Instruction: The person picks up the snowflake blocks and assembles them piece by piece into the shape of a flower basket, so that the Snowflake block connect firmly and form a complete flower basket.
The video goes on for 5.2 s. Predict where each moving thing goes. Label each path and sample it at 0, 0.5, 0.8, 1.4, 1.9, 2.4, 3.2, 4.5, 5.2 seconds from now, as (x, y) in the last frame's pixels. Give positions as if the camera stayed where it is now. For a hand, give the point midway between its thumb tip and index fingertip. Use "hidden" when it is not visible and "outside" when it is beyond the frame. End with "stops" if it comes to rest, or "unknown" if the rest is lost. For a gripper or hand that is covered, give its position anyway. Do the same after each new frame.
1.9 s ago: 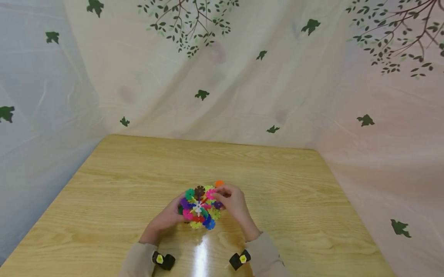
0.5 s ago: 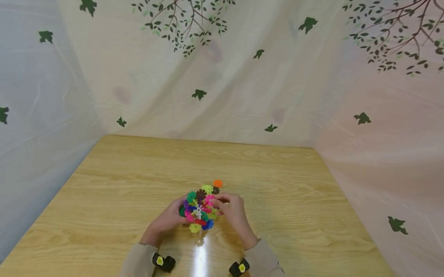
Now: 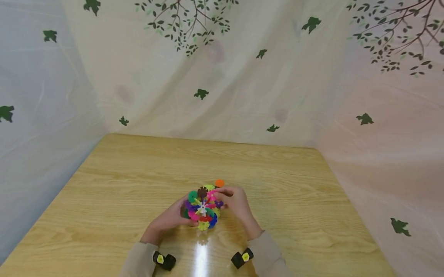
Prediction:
multicolored snowflake block basket: (200, 209) (192, 209) (187, 207) (184, 205) (186, 202) (190, 206) (190, 203) (195, 210) (191, 204)
pink snowflake block: (212, 195) (202, 195) (196, 191) (192, 189) (192, 186) (195, 189) (196, 187) (191, 193) (186, 189)
yellow snowflake block: hidden hidden (211, 198) (213, 199) (212, 192) (207, 193) (205, 194) (202, 193) (197, 188)
left hand: (200, 207) (194, 207) (189, 204) (186, 201) (187, 199) (191, 204) (192, 200) (196, 207) (190, 201)
right hand: (215, 191) (204, 191) (213, 188) (212, 200) (215, 189) (210, 191) (207, 192) (209, 187) (221, 205)

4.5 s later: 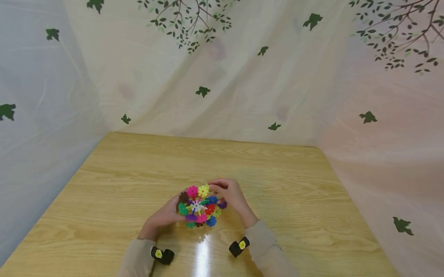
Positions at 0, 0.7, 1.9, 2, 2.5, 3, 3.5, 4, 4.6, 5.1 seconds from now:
multicolored snowflake block basket: (196, 207) (193, 202) (198, 204) (199, 204) (201, 204) (205, 203) (243, 190) (277, 188) stops
pink snowflake block: (192, 191) (188, 186) (194, 190) (195, 190) (197, 190) (201, 188) (242, 175) (280, 176) stops
yellow snowflake block: (203, 191) (199, 186) (203, 189) (205, 190) (207, 189) (211, 187) (251, 179) (288, 181) stops
purple snowflake block: (222, 204) (222, 203) (211, 197) (212, 197) (212, 197) (217, 195) (255, 187) (288, 190) stops
left hand: (197, 204) (192, 199) (199, 202) (199, 203) (201, 204) (203, 202) (201, 198) (200, 198) (197, 191) (202, 192)
right hand: (210, 185) (223, 203) (212, 193) (213, 193) (213, 194) (219, 191) (258, 182) (292, 185) (278, 185) (219, 187)

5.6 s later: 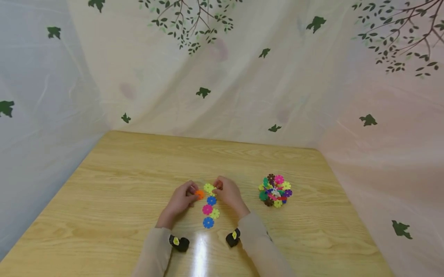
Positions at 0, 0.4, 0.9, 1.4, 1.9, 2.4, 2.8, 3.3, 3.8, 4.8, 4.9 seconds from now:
orange snowflake block: (200, 194) (204, 196) (208, 198) (207, 201) (209, 200) (205, 198) (203, 196) (204, 193) (202, 193) stops
yellow snowflake block: (211, 189) (215, 194) (217, 196) (214, 198) (214, 198) (210, 192) (210, 192) (209, 191) (208, 191) (209, 196) (210, 195)
left hand: (200, 193) (204, 195) (208, 196) (209, 197) (209, 197) (205, 193) (204, 190) (205, 191) (206, 193) (207, 197) (208, 196)
right hand: (214, 189) (218, 194) (219, 195) (216, 199) (216, 197) (214, 199) (220, 191) (220, 193) (217, 195) stops

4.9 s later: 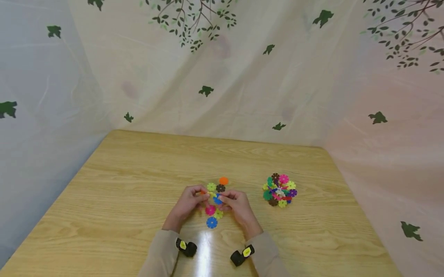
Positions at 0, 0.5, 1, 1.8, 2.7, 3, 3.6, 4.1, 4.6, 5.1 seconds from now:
yellow snowflake block: (213, 195) (213, 192) (208, 189) (205, 189) (206, 190) (207, 191) (207, 191) (204, 189) stops
blue snowflake block: (218, 199) (221, 195) (214, 193) (212, 191) (213, 194) (212, 195) (213, 194) (210, 189) stops
pink snowflake block: (210, 210) (210, 210) (210, 210) (220, 195) (219, 195) (219, 197) (220, 196) (218, 190) stops
yellow snowflake block: (219, 214) (219, 214) (219, 214) (219, 214) (219, 214) (219, 214) (219, 214) (219, 214) (220, 215) (223, 199)
left hand: (211, 196) (213, 194) (206, 189) (204, 189) (204, 191) (205, 192) (206, 192) (204, 190) stops
right hand: (219, 196) (223, 192) (216, 198) (222, 193) (221, 194) (221, 195) (221, 193) (223, 195) (220, 213) (225, 196)

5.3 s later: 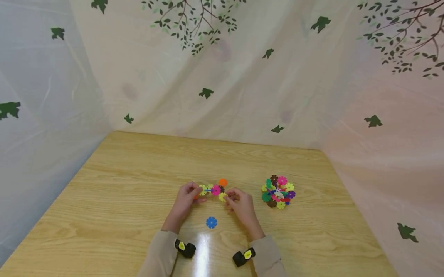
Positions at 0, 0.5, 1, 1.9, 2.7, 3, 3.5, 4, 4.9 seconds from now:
yellow snowflake block: (203, 190) (206, 193) (205, 197) (199, 194) (201, 198) (201, 198) (200, 197) (198, 197) (197, 195)
left hand: (202, 190) (209, 189) (211, 190) (213, 192) (215, 197) (215, 198) (215, 197) (212, 196) (210, 194)

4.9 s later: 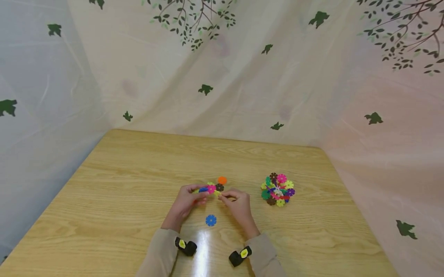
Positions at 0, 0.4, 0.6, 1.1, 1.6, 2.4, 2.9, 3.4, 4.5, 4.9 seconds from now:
yellow snowflake block: (196, 191) (196, 190) (196, 190) (195, 190) (195, 190) (196, 191) (197, 192) (206, 193) stops
blue snowflake block: (203, 189) (203, 188) (203, 189) (203, 189) (203, 189) (204, 190) (205, 191) (213, 194) (209, 190) (210, 192)
pink snowflake block: (211, 189) (211, 188) (211, 188) (210, 189) (211, 189) (211, 190) (213, 191) (221, 196) (217, 188) (217, 191)
yellow snowflake block: (217, 194) (217, 194) (217, 194) (217, 194) (218, 193) (218, 194) (218, 195) (230, 189) (223, 193) (224, 195)
left hand: (209, 190) (208, 189) (208, 189) (208, 189) (208, 189) (208, 190) (210, 192) (218, 195) (214, 189) (215, 191)
right hand: (219, 195) (219, 195) (219, 195) (219, 196) (220, 196) (220, 196) (220, 196) (229, 186) (225, 195) (225, 198)

